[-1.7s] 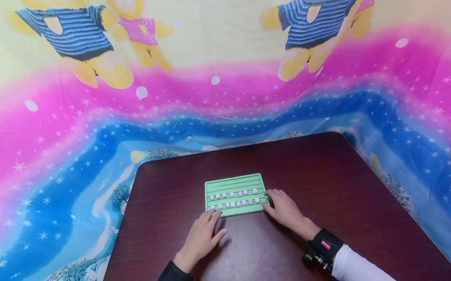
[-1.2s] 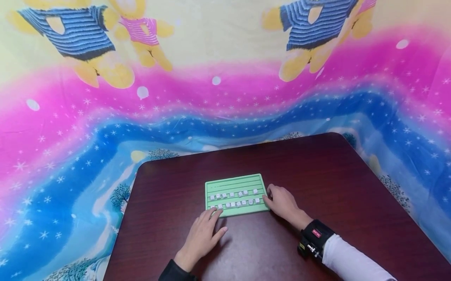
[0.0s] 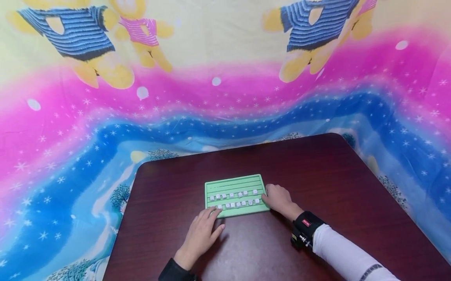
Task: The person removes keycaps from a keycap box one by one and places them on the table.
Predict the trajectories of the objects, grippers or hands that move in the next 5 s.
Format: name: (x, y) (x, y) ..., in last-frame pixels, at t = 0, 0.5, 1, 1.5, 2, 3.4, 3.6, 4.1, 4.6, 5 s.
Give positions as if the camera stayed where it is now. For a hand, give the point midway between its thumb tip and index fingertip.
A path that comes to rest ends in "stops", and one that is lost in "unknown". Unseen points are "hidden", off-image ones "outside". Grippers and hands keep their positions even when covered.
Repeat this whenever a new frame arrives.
left hand: (225, 218) (224, 217) (224, 215) (224, 213) (238, 206) (260, 198) stops

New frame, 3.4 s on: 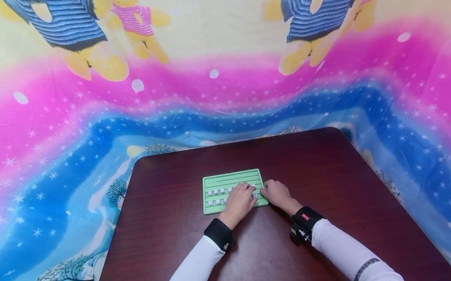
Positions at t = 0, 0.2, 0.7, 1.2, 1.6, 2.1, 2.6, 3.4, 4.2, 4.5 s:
white keycap: (255, 196) (255, 196) hidden hidden hidden hidden hidden hidden (237, 200) (231, 201)
left hand: (259, 193) (259, 193) (262, 194) (261, 193) (261, 194) (260, 195) (260, 194) (255, 197) (240, 201) (234, 202)

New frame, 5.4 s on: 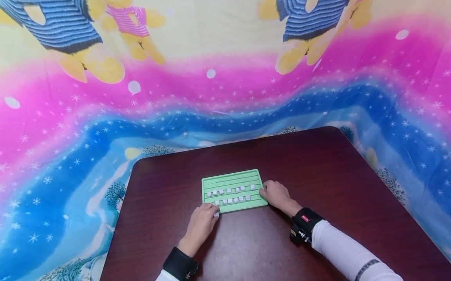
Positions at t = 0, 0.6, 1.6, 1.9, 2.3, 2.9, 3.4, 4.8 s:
white keycap: (216, 215) (212, 220) (210, 222) (209, 221) hidden hidden hidden hidden
left hand: (221, 215) (216, 220) (214, 223) (215, 220) (216, 216) (218, 210) (224, 206) (243, 198)

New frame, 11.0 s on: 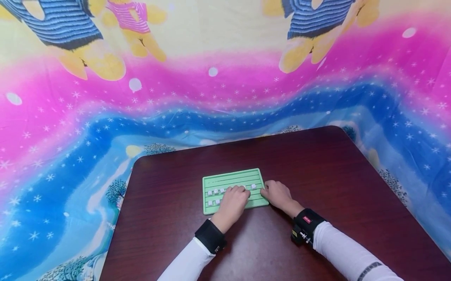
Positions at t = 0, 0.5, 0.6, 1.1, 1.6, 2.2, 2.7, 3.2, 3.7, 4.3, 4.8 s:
white keycap: hidden hidden hidden (233, 205) (228, 212) (223, 218) (220, 219) stops
left hand: (250, 199) (244, 204) (243, 205) (237, 206) (234, 214) (228, 218) (226, 219) (224, 219) (218, 210) (220, 202) (228, 197)

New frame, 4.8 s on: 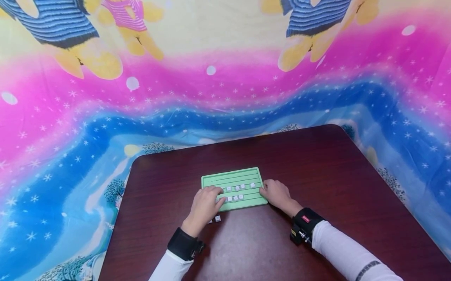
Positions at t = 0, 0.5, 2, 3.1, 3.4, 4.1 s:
left hand: (227, 196) (237, 195) (246, 197) stops

